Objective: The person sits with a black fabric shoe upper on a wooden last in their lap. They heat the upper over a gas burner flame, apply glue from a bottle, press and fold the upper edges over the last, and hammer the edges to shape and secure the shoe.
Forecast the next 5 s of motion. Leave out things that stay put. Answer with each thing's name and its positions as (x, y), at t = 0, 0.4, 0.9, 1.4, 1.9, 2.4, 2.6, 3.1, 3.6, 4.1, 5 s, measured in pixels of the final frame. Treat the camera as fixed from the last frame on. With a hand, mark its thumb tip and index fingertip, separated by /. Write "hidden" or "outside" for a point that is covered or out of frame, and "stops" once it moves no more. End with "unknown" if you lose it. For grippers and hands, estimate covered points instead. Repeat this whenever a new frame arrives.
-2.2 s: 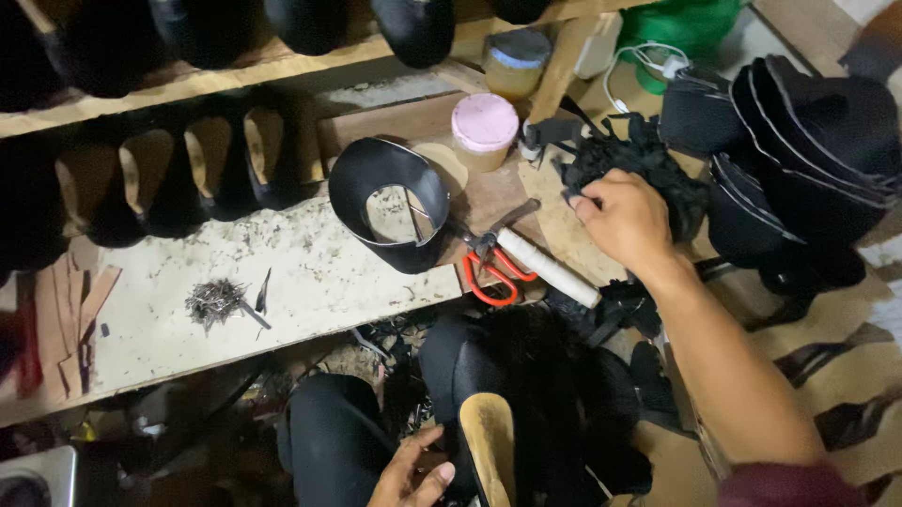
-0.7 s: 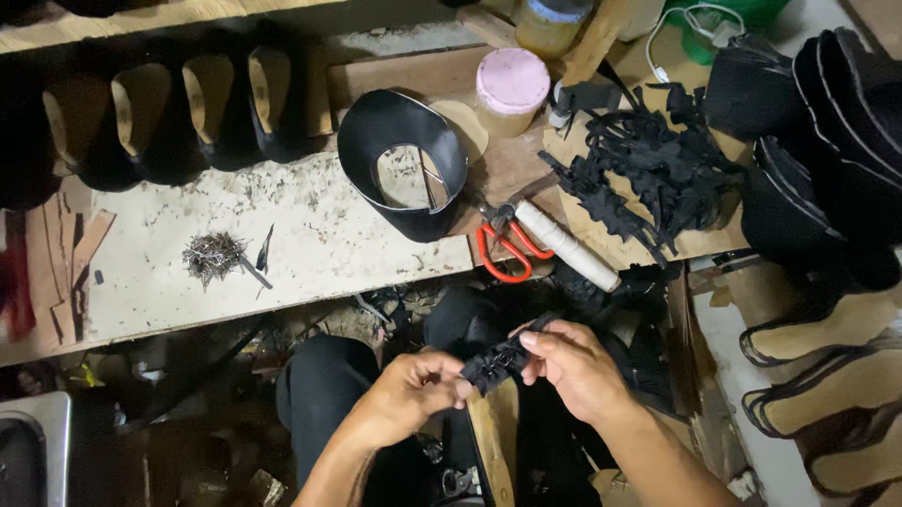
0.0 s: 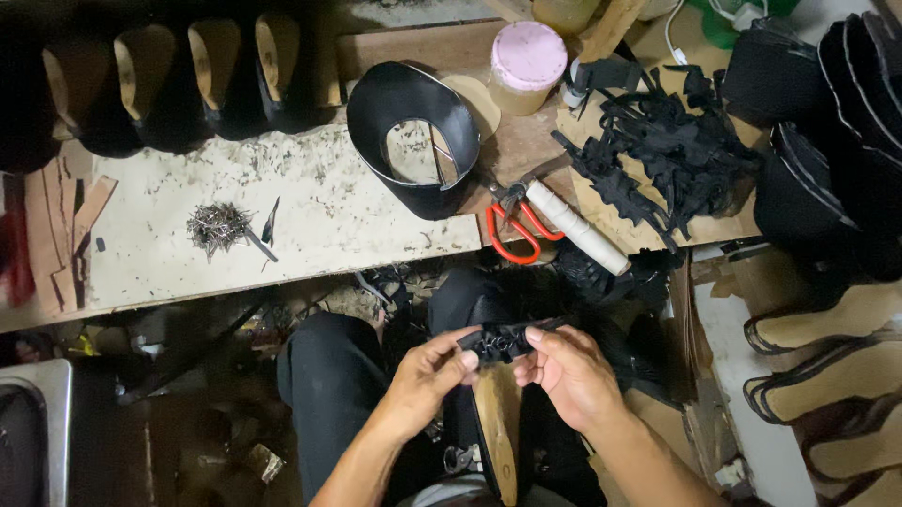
black ruffled bow strap: (502, 342) (486, 335) (483, 326) (480, 327) (479, 352) (472, 359) (472, 348) (478, 352) (478, 330) (477, 316) (487, 322)
left hand: (472, 357)/(486, 339) (459, 351)/(475, 342) (453, 327)/(455, 340) (451, 330)/(454, 336) (466, 356)/(464, 340) (463, 350)/(471, 351) (459, 355)/(469, 337) (464, 360)/(463, 359) (452, 331)/(452, 332) (448, 319)/(451, 317) (449, 327)/(451, 335)
right hand: (537, 335)/(534, 344) (524, 333)/(522, 328) (515, 325)/(514, 331) (520, 325)/(520, 334) (497, 359)/(494, 353) (488, 365)/(490, 352) (489, 356)/(490, 343) (494, 340)/(495, 334) (506, 334)/(504, 330) (513, 316)/(512, 319) (535, 326)/(534, 330)

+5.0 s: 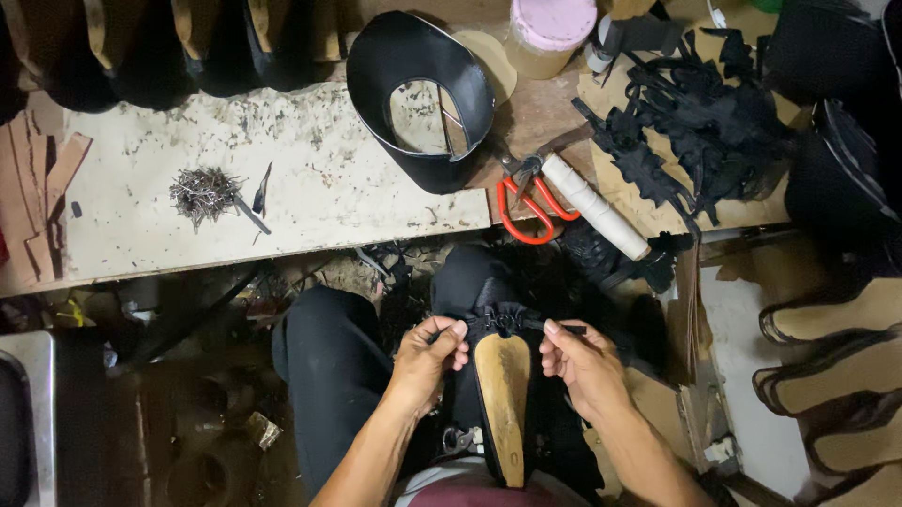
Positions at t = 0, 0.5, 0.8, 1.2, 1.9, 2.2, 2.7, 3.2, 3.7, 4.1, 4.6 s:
black shoe on wooden last: (502, 380) (502, 380) (495, 408) (492, 420) (478, 479) (472, 461) (508, 457) (523, 482) outside (464, 431) (397, 361)
black ruffled bow strap: (502, 321) (501, 325) (488, 345) (481, 361) (462, 405) (453, 426) (527, 405) (533, 464) outside (468, 412) (434, 342)
hammer with white-wrapped handle: (582, 197) (582, 197) (582, 197) (582, 197) (582, 197) (582, 197) (582, 197) (582, 197) (582, 197) (572, 196) (672, 320)
left hand: (460, 326)/(463, 333) (462, 330)/(463, 337) (447, 352)/(450, 357) (441, 362)/(444, 369) (462, 422)/(467, 421) (437, 386)/(442, 384) (494, 400)/(495, 400) (515, 490)/(501, 431) outside/(508, 456) outside/(441, 385) (405, 417)/(381, 318)
right hand: (553, 327)/(552, 331) (550, 335)/(550, 337) (549, 354)/(546, 356) (544, 365)/(537, 364) outside/(482, 389) (508, 421)/(494, 365) (540, 359)/(532, 361) (577, 436)/(550, 445) outside/(531, 506) (544, 297)/(550, 275) (643, 413)/(623, 381)

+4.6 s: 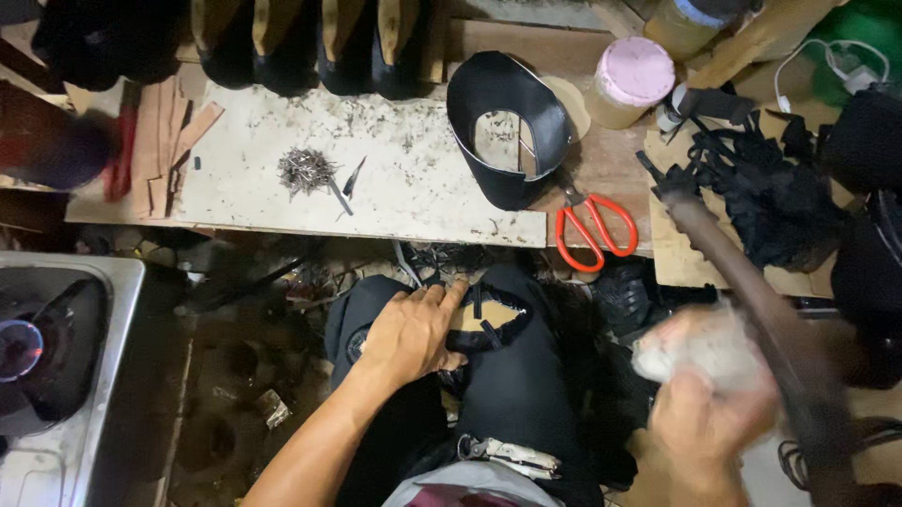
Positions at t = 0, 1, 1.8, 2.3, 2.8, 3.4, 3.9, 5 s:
black shoe on wooden last: (458, 321) (399, 305) (399, 305) (399, 305) (399, 305) (405, 311) (435, 318) (431, 321)
black ruffled bow strap: (483, 321) (454, 278) (454, 278) (454, 278) (454, 278) (459, 284) (482, 288) (479, 289)
hammer with white-wrapped handle: (698, 352) hidden hidden hidden (484, 330) (545, 281) (533, 287) (530, 303)
pink shank strip: hidden hidden (4, 107) outside outside (441, 349) (440, 325) (420, 332)
left hand: (459, 366)/(458, 277) (66, 120)/(46, 124) (40, 106)/(39, 110) outside outside (287, 386)/(290, 360) (346, 350)/(345, 317) (362, 339)/(351, 326)

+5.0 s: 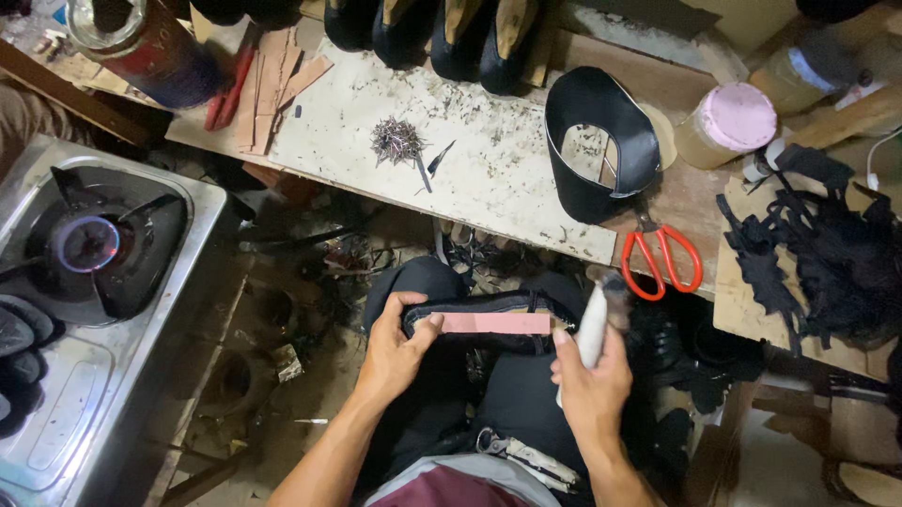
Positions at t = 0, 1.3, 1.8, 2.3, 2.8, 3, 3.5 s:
black shoe on wooden last: (486, 321) (497, 329) (501, 325) (487, 322) (540, 345) (521, 332) (513, 343)
black ruffled bow strap: (533, 303) (535, 308) (540, 307) (536, 311) (542, 308) (507, 290) (497, 285)
hammer with white-wrapped handle: (592, 324) (609, 382) (515, 382) (685, 268) (732, 267) stops
pink shank strip: (490, 324) (503, 332) (503, 330) (471, 326) hidden hidden hidden
left hand: (438, 317)/(426, 303) (455, 326)/(442, 308) (442, 319)/(436, 300) (424, 313)/(415, 294) (487, 339)/(509, 334) (470, 319)/(484, 279) (483, 296)/(493, 279)
right hand: (562, 338)/(578, 326) (579, 405)/(594, 400) (507, 394)/(518, 366) (673, 287)/(702, 268) (516, 389)/(526, 339) (531, 399)/(569, 339) (526, 437)/(564, 373)

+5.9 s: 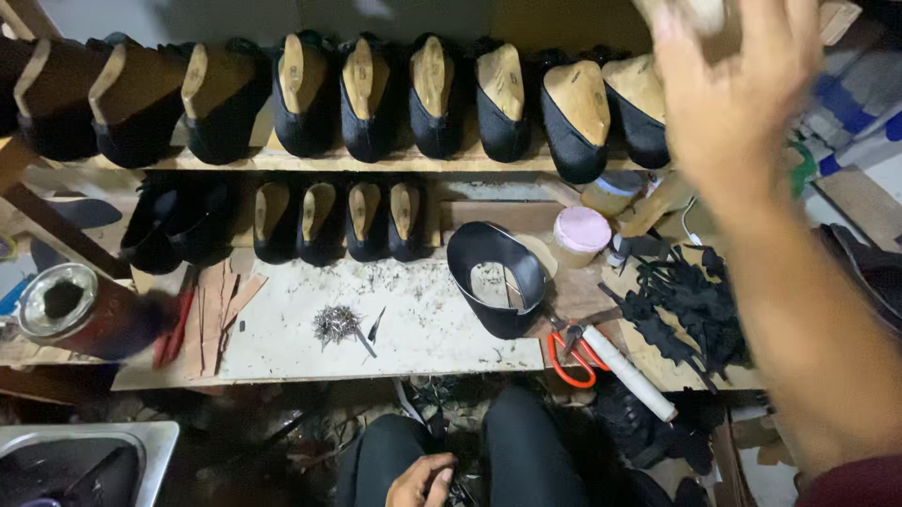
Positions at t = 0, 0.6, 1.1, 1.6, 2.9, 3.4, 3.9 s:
wooden shoe last: hidden (372, 406) outside outside (478, 485) outside outside
left hand: (458, 453)/(461, 440) (384, 449)/(379, 441) outside outside outside outside outside

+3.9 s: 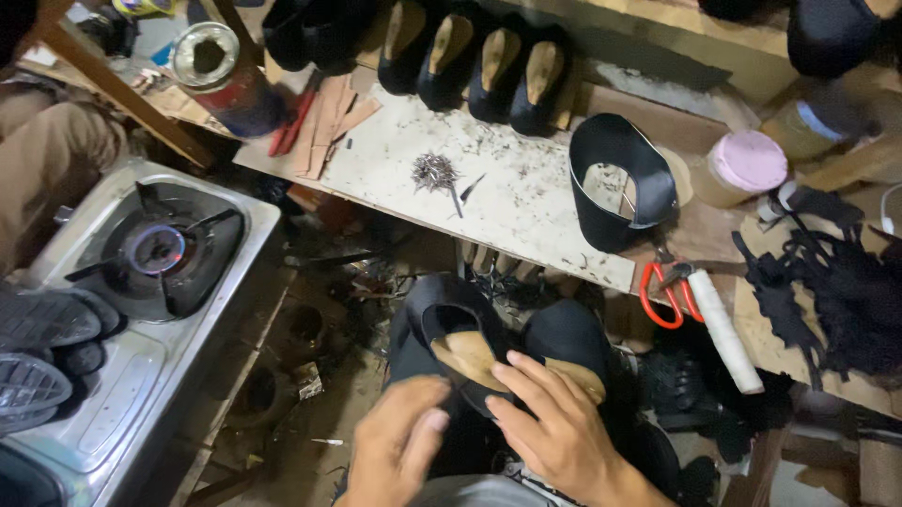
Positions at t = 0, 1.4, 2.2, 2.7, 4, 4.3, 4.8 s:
wooden shoe last: (507, 369) (544, 348) (544, 348) (544, 348) (547, 337) (541, 336) (530, 335)
black fabric shoe upper: (465, 345) (519, 396) (513, 374) (511, 363) (508, 351) (503, 353) (499, 354)
left hand: (438, 415)/(435, 387) (430, 401)/(438, 380) (427, 340)/(429, 344) (431, 342)/(433, 349) (448, 326)/(440, 328) (443, 333)/(436, 335) (437, 327)/(432, 331)
right hand: (502, 425)/(490, 399) (650, 449)/(656, 447) (619, 391)/(620, 370) (613, 406)/(616, 393) (614, 395)/(608, 359) (608, 395)/(603, 359) (599, 394)/(596, 360)

